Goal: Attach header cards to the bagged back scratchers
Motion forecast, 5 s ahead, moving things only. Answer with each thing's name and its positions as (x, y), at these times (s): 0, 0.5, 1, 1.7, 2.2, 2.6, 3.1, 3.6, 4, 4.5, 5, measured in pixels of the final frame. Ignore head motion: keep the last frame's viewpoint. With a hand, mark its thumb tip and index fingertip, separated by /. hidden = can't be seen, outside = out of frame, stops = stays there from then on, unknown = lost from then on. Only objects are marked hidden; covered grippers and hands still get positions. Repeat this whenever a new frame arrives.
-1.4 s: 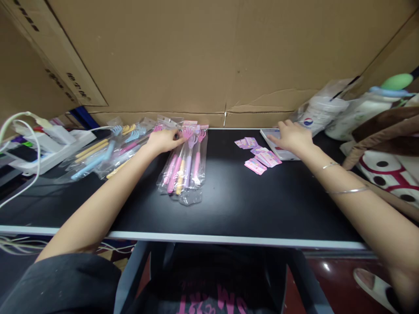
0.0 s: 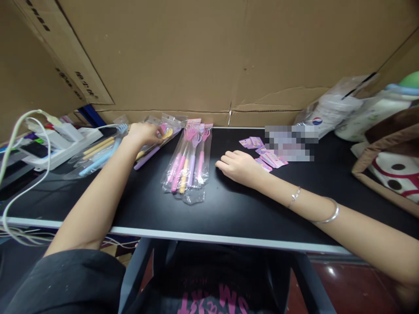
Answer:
bagged yellow back scratcher: (152, 146) (157, 138) (211, 140) (230, 166) (230, 171) (229, 173) (230, 172) (230, 172) (229, 173) (234, 178) (232, 179)
left hand: (162, 142)/(160, 135) (167, 119)/(167, 110) (211, 109)/(214, 112) (230, 136)/(229, 135) (224, 149)/(216, 145) (222, 152)/(224, 140) (222, 153)/(225, 143) (221, 153)/(226, 145) (220, 155)/(227, 147) (221, 144)/(225, 141) (221, 140)/(225, 135)
right hand: (222, 164)/(224, 169) (221, 164)/(220, 166) (231, 147)/(228, 146) (228, 148)/(234, 141) (230, 154)/(230, 149) (228, 156)/(227, 152) (229, 213)/(217, 189) (227, 206)/(219, 193) (229, 203)/(220, 198) (220, 203)/(215, 200) (210, 208)/(208, 208)

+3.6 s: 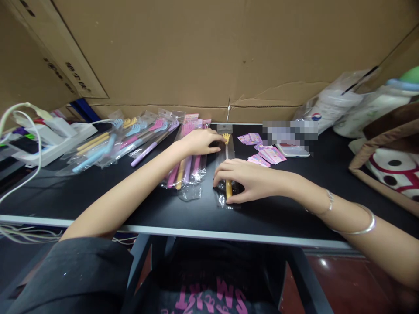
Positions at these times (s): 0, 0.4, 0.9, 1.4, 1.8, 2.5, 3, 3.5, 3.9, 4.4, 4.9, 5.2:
bagged yellow back scratcher: (228, 168) (228, 169) (232, 174) (230, 175) (228, 176) (230, 181) stops
pink and purple header card: (253, 138) (253, 138) (253, 138) (253, 138) (253, 138) (250, 137) (249, 137) (248, 136) (240, 122) (233, 127) (235, 125) (236, 125)
left hand: (219, 149)/(225, 141) (218, 151)/(225, 143) (220, 140)/(224, 137) (219, 136)/(223, 131) (218, 130)/(219, 131) (217, 125)/(221, 122) stops
right hand: (225, 202)/(217, 190) (227, 199)/(218, 194) (218, 199)/(213, 196) (207, 204)/(206, 204) (206, 207)/(204, 210) (231, 129)/(228, 128) (245, 143)/(241, 134) (243, 139)/(244, 133) (234, 120)/(238, 117) (233, 118)/(232, 122) (240, 124)/(233, 121) (241, 127)/(235, 124)

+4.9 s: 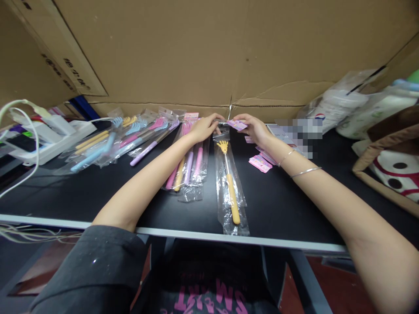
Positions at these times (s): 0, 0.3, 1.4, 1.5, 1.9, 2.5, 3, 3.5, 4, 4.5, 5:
pink and purple header card: (237, 125) (238, 125) (233, 122) (233, 122) (231, 122) (229, 124) (229, 126) (229, 126) (228, 129) stops
left hand: (217, 122)/(223, 120) (218, 123)/(223, 121) (220, 125)/(226, 118) (221, 126)/(227, 120) (225, 129)/(229, 120) (226, 131)/(231, 122) (227, 129)/(230, 122) (224, 127)/(228, 123) (222, 129)/(226, 124) (222, 126)/(225, 125) (222, 125)/(225, 125)
right hand: (242, 124)/(235, 121) (242, 127)/(237, 123) (235, 118)/(236, 119) (235, 118)/(235, 118) (233, 121)/(236, 118) (234, 122)/(236, 120) (234, 121)/(234, 121) (230, 125)/(233, 123) (232, 127)/(231, 123) (232, 124)/(233, 126) (230, 126)/(232, 129)

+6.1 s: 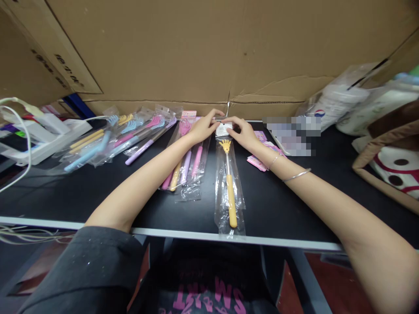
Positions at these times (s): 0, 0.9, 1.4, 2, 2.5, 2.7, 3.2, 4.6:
left hand: (217, 124)/(223, 116) (216, 119)/(223, 116) (214, 119)/(219, 114) (218, 121)/(222, 122) (218, 119)/(221, 121) (218, 119)/(221, 122) (218, 119)/(221, 122) (211, 128)/(224, 127)

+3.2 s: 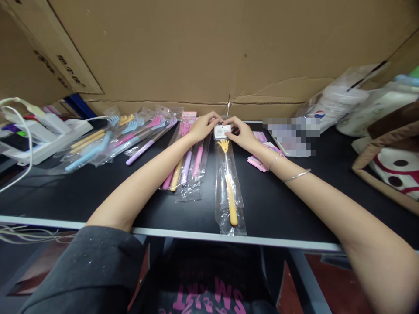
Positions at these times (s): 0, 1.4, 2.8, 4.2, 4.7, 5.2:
bagged yellow back scratcher: (229, 181) (231, 179) (231, 180) (231, 180) (232, 183) (238, 187)
left hand: (218, 120)/(221, 122) (211, 128)/(224, 128) (219, 128)/(222, 122) (217, 132)/(220, 129) (215, 128)/(219, 127) (216, 126)/(223, 122)
right hand: (225, 134)/(223, 127) (233, 126)/(229, 125) (229, 132)/(226, 126) stops

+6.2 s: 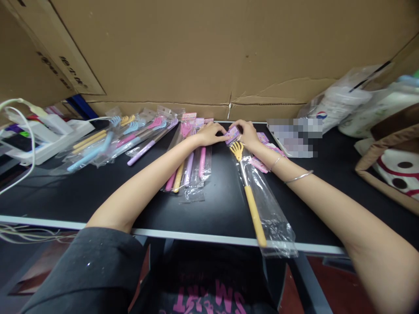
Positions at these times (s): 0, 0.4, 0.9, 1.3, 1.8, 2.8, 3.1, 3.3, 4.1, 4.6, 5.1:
bagged yellow back scratcher: (253, 189) (248, 182) (236, 182) (224, 182) (219, 183) stops
left hand: (227, 138)/(225, 136) (223, 132)/(222, 130) (220, 129)/(223, 125) (220, 129)/(223, 127) (218, 128)/(224, 127) stops
right hand: (231, 132)/(229, 130) (237, 121)/(232, 124) (233, 128)/(230, 125) (233, 130)/(232, 128) (232, 131)/(230, 130) (233, 131)/(229, 130) (233, 131)/(229, 130) (233, 131)/(229, 130) (233, 131)/(229, 130) (234, 129)/(230, 129) (235, 127)/(230, 128)

